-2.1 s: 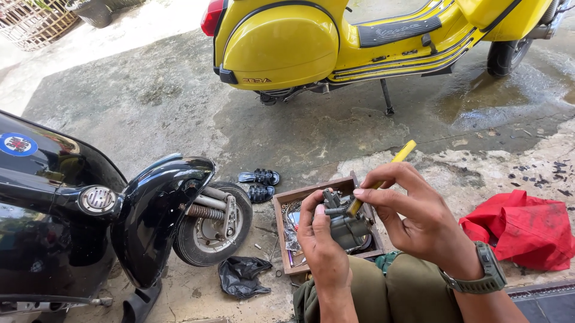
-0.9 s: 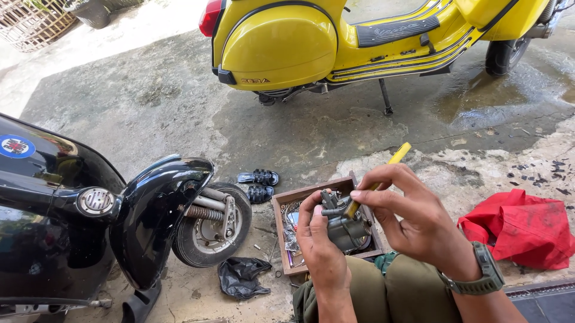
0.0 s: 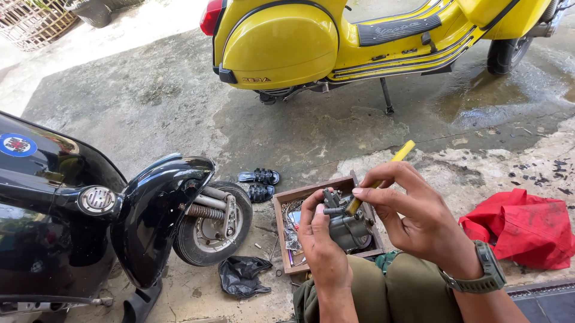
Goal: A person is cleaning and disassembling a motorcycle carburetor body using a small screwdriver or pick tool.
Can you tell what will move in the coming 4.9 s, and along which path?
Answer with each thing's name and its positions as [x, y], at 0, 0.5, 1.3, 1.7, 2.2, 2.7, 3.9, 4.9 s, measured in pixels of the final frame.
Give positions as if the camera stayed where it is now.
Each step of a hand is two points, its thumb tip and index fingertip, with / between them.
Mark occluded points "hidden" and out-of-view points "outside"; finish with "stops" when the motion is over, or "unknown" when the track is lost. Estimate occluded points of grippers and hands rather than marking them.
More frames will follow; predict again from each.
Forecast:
small yellow-handled brush: [381, 178] [375, 181] [371, 186] [379, 179] [371, 186] [374, 184] [377, 181] [370, 185]
right hand: [376, 200]/[358, 197] [372, 204]/[352, 201] [370, 212]/[350, 210] [374, 200]/[358, 198] [370, 207]/[350, 206] [373, 208]/[351, 205] [373, 203]/[356, 201] [370, 211]/[349, 208]

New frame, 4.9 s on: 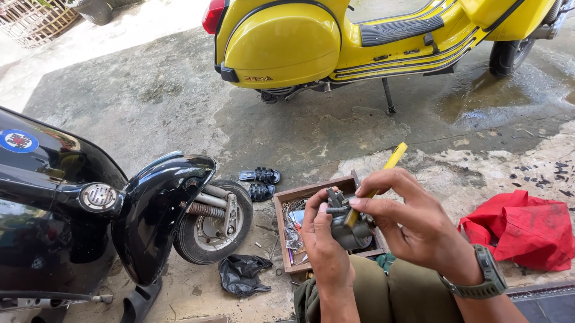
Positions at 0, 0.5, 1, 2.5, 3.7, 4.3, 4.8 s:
right hand: [375, 210]/[354, 207] [377, 204]/[359, 202] [379, 198]/[362, 198] [380, 202]/[359, 200] [379, 201]/[358, 199] [379, 199]/[361, 198] [373, 212]/[354, 211]

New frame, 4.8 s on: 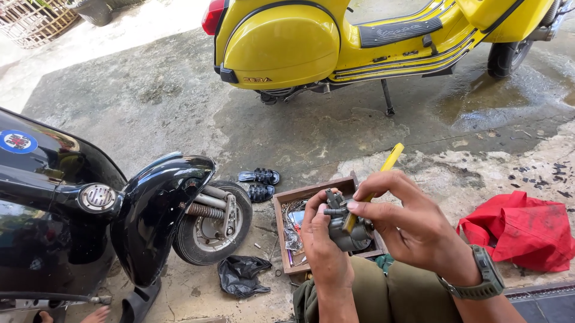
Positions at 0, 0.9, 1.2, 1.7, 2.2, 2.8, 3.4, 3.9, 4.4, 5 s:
right hand: [372, 212]/[353, 212] [372, 213]/[353, 212] [374, 215]/[353, 213] [379, 201]/[360, 200] [374, 207]/[355, 205] [373, 206]/[355, 204] [372, 211]/[352, 209] [379, 200]/[358, 199] [376, 202]/[354, 200] [377, 204]/[355, 201]

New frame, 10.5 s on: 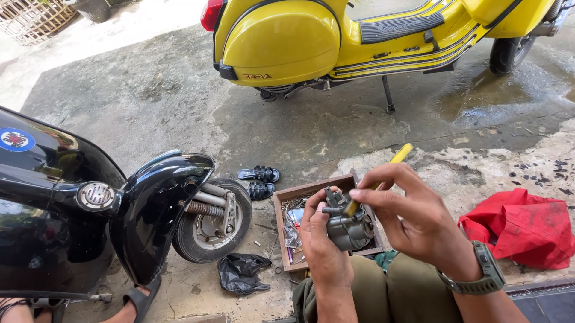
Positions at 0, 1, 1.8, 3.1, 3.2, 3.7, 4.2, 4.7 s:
right hand: [376, 199]/[354, 196] [375, 198]/[356, 194] [377, 197]/[357, 192] [373, 203]/[353, 198] [376, 200]/[356, 196] [373, 201]/[353, 196] [372, 211]/[348, 207] [376, 199]/[356, 195]

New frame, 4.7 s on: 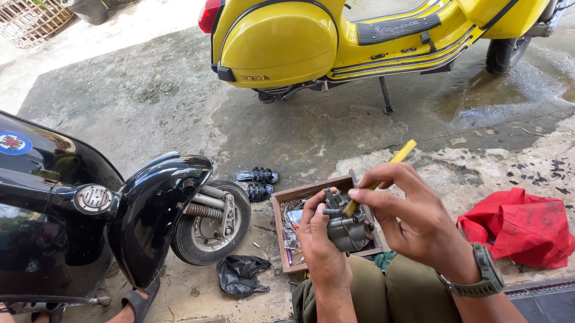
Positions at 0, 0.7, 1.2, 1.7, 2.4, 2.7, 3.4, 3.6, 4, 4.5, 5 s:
gray metal carburetor body: [346, 223] [346, 224] [346, 224] [345, 223] [343, 224] [343, 223] [343, 221] [343, 220] [342, 219] [340, 218] [321, 214]
small yellow-handled brush: [380, 178] [372, 185] [379, 179] [380, 178] [376, 184] [375, 185] [378, 179] [369, 189] [378, 180] [381, 178] [381, 184]
left hand: [320, 208]/[328, 192] [320, 207]/[329, 192] [319, 208]/[329, 193] [320, 208]/[329, 192] [317, 208]/[327, 193] [316, 207]/[325, 194] [317, 208]/[324, 192] [315, 207]/[324, 192] [316, 208]/[325, 192] [312, 207]/[320, 192] [285, 209]/[295, 189]
right hand: [374, 200]/[354, 197] [371, 209]/[347, 206] [373, 202]/[353, 199] [375, 199]/[353, 194] [371, 209]/[350, 206] [368, 211]/[348, 208] [378, 199]/[355, 199] [369, 213]/[345, 213] [375, 201]/[352, 200] [376, 199]/[353, 198] [372, 197]/[355, 189]

